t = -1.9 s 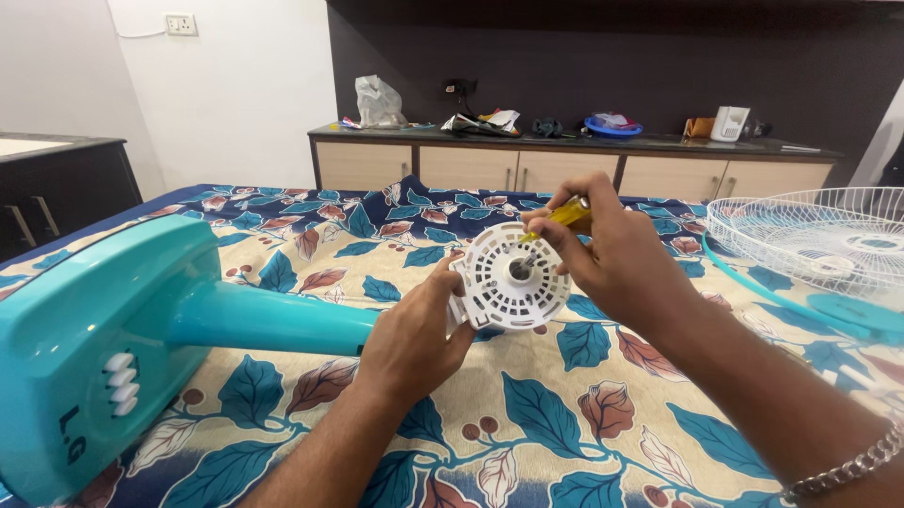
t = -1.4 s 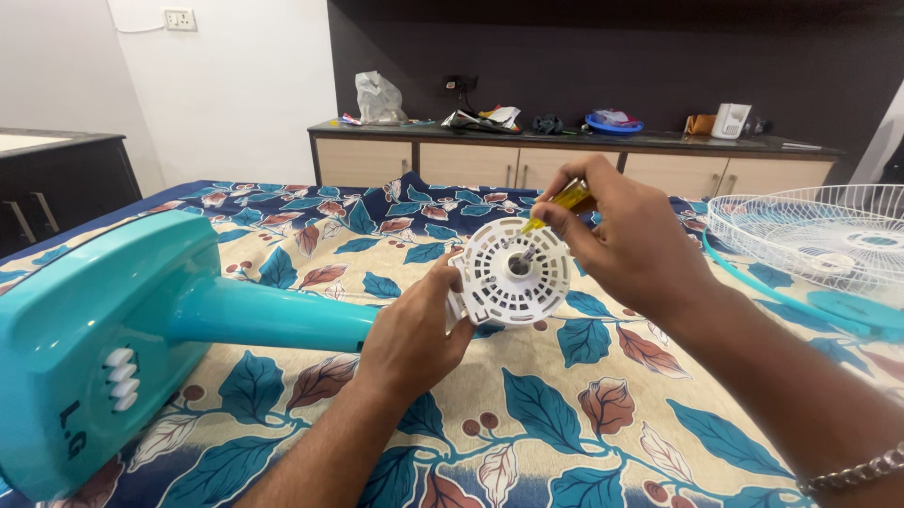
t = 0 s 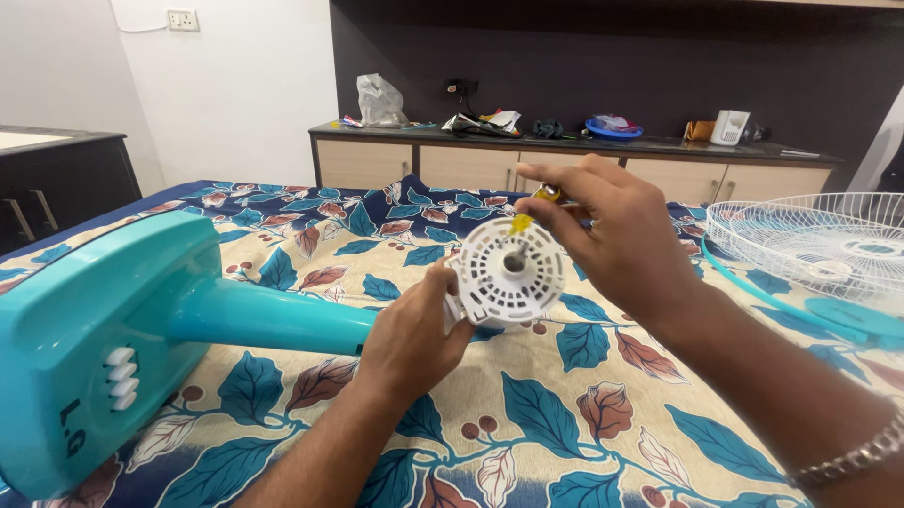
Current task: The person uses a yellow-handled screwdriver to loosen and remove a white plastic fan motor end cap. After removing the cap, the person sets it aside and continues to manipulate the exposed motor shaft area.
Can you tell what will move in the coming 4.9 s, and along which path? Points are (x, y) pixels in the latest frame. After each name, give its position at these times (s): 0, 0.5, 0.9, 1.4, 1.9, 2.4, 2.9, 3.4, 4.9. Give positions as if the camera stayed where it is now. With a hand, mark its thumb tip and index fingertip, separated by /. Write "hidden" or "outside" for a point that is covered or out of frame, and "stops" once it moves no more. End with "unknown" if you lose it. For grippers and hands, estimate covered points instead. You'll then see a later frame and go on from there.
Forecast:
right hand: (527, 216)/(524, 172) (518, 183)/(509, 157) (510, 206)/(504, 163) (532, 199)/(512, 182) (524, 209)/(514, 181) (511, 217)/(508, 185) (551, 205)/(530, 173) (545, 208)/(522, 178) (514, 198)/(510, 164)

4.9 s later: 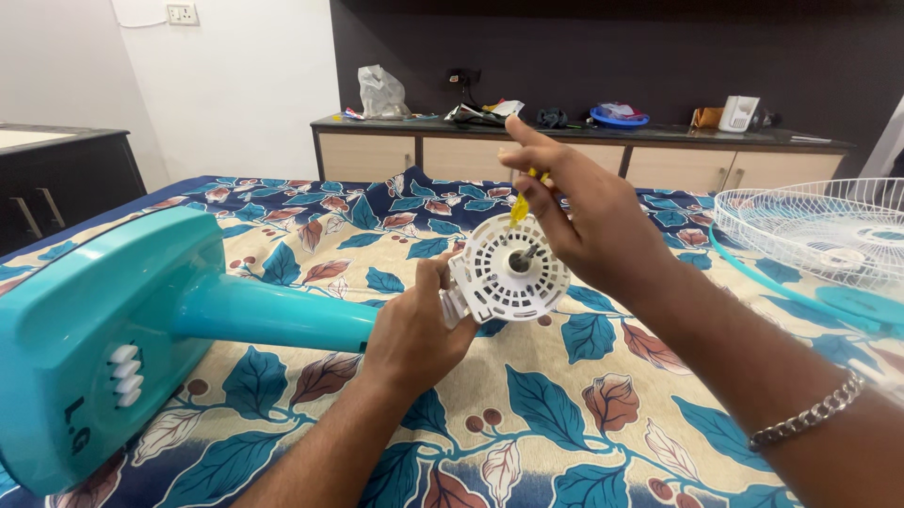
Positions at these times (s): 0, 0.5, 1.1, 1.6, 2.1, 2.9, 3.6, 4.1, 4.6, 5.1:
yellow-handled screwdriver: (523, 205) (513, 208) (521, 205) (519, 206) (512, 208) (500, 214) (507, 203) (498, 203) (501, 206) (498, 197)
white perforated motor end cap: (514, 268) (514, 268) (513, 266) (506, 263) (503, 260) stops
right hand: (515, 189)/(511, 154) (514, 203)/(498, 168) (543, 202)/(515, 166) (542, 204)/(510, 168) (515, 201)/(495, 162) (496, 220)/(476, 173) (506, 194)/(484, 149) (500, 201)/(479, 165) (519, 195)/(481, 178) (509, 169)/(483, 162)

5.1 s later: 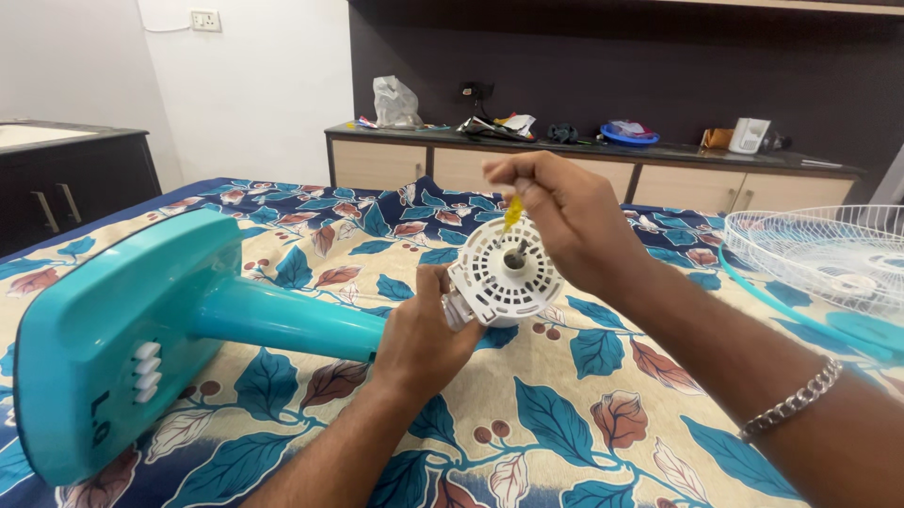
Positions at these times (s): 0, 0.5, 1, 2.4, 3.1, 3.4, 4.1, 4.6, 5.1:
yellow-handled screwdriver: (514, 210) (514, 210) (507, 214) (526, 223) (532, 225) (533, 216) (534, 222) (557, 201) (545, 204)
white perforated motor end cap: (511, 268) (508, 268) (512, 270) (528, 279) (523, 273) (521, 272) (523, 277) (528, 279) (533, 280)
left hand: (478, 318)/(444, 280) (478, 315)/(441, 277) (483, 316)/(448, 274) (488, 323)/(461, 272) (486, 319)/(455, 278) (486, 318)/(452, 280) (487, 325)/(456, 281) (490, 322)/(461, 276) (494, 324)/(467, 273)
right hand: (526, 182)/(500, 175) (523, 174)/(492, 172) (494, 222)/(490, 195) (527, 222)/(511, 178) (537, 243)/(521, 194) (542, 211)/(526, 165) (525, 214)/(510, 175) (600, 114)/(580, 137) (575, 121)/(557, 150)

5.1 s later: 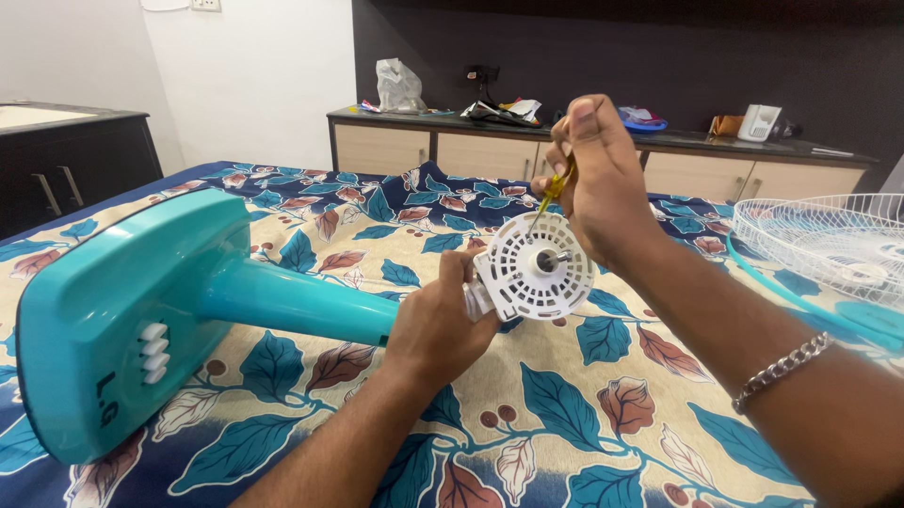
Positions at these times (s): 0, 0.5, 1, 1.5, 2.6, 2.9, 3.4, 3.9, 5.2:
yellow-handled screwdriver: (554, 189) (535, 203) (548, 209) (558, 207) (558, 217) (552, 213) (603, 205) (587, 231) (568, 254)
white perforated motor end cap: (540, 267) (547, 274) (549, 278) (542, 273) (543, 275) (541, 274) (545, 281) (550, 309) (540, 324)
left hand: (499, 310)/(472, 258) (504, 312)/(478, 259) (502, 314)/(481, 259) (498, 310)/(471, 258) (498, 314)/(473, 258) (498, 313)/(472, 258) (497, 316)/(477, 260) (495, 326)/(501, 270) (536, 318)/(544, 268)
right hand: (588, 102)/(568, 133) (520, 100)/(520, 142) (549, 108)/(541, 141) (531, 253)/(543, 244) (534, 258)/(538, 241) (536, 256)/(539, 235) (610, 98)/(601, 144) (632, 145)/(601, 182) (609, 177)/(595, 209)

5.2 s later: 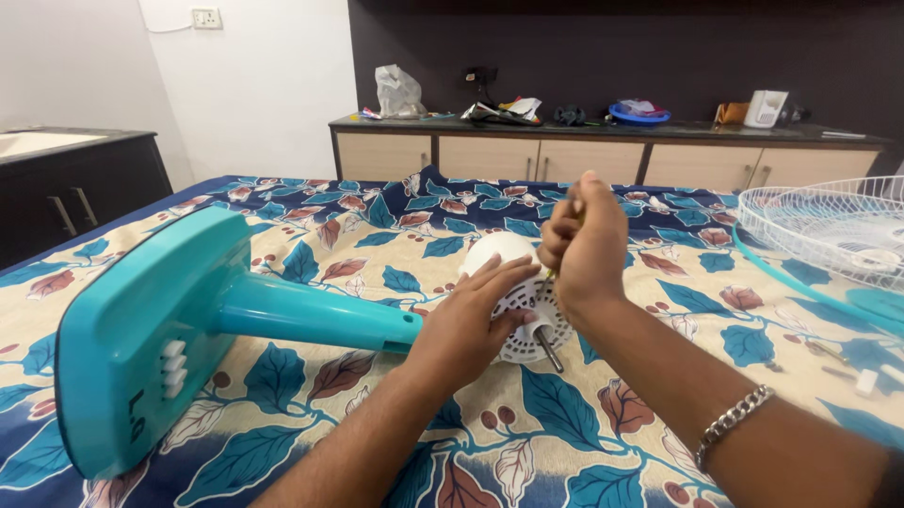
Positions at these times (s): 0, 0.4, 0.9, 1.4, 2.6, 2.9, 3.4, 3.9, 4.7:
yellow-handled screwdriver: (558, 254) (557, 255) (539, 252) (563, 257) hidden hidden (527, 256) (580, 227) (606, 313)
teal table fan body with white motor: (294, 309) (293, 310) (289, 309) (290, 312) (285, 318) stops
left hand: (529, 319)/(535, 269) (529, 315)/(533, 268) (522, 312)/(526, 266) (527, 314)/(530, 269) (520, 314)/(518, 268) (522, 311)/(517, 267) (526, 315)/(523, 269) (502, 353)/(480, 294) (495, 333)/(501, 291)
right hand: (594, 175)/(582, 209) (584, 182)/(575, 217) (561, 179)/(553, 211) (602, 190)/(585, 223) (531, 181)/(526, 215) (530, 179)/(517, 214) (533, 185)/(520, 212) (531, 235)/(556, 246) (551, 324)/(580, 327)

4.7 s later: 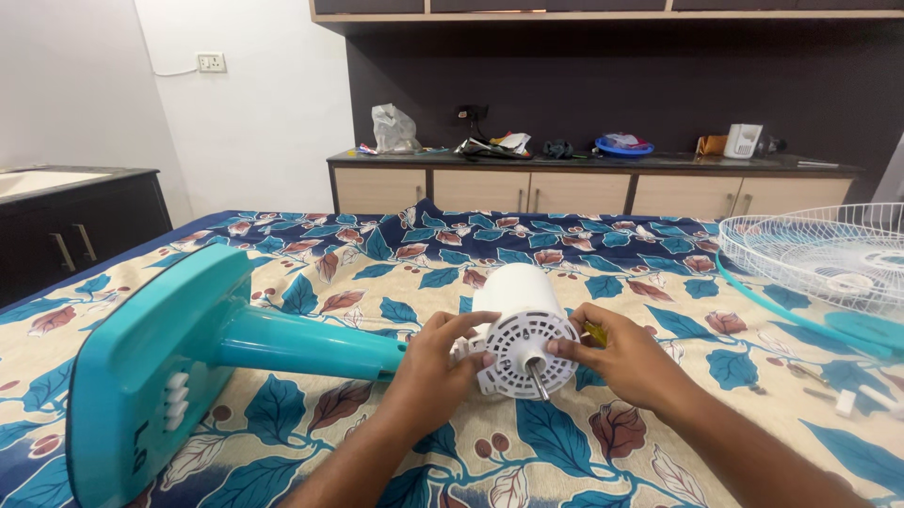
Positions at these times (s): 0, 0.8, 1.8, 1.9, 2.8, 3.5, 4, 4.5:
yellow-handled screwdriver: (597, 336) (617, 340) (560, 342) (557, 339) (578, 397) (584, 409) (603, 354) (765, 344)
white perforated motor end cap: (531, 354) (534, 341) (524, 315) (523, 314) (530, 328) stops
left hand: (492, 356)/(497, 316) (515, 412)/(478, 293) (507, 383)/(482, 282) (506, 383)/(483, 285) (503, 389)/(497, 301) (501, 385)/(500, 309) (488, 392)/(507, 312) (483, 389)/(528, 308)
right hand: (545, 347)/(574, 350) (556, 292)/(567, 312) (514, 334)/(553, 321) (513, 332)/(549, 317) (527, 337)/(538, 346) (539, 341)/(542, 351) (576, 372)/(585, 352) (733, 366)/(742, 339)

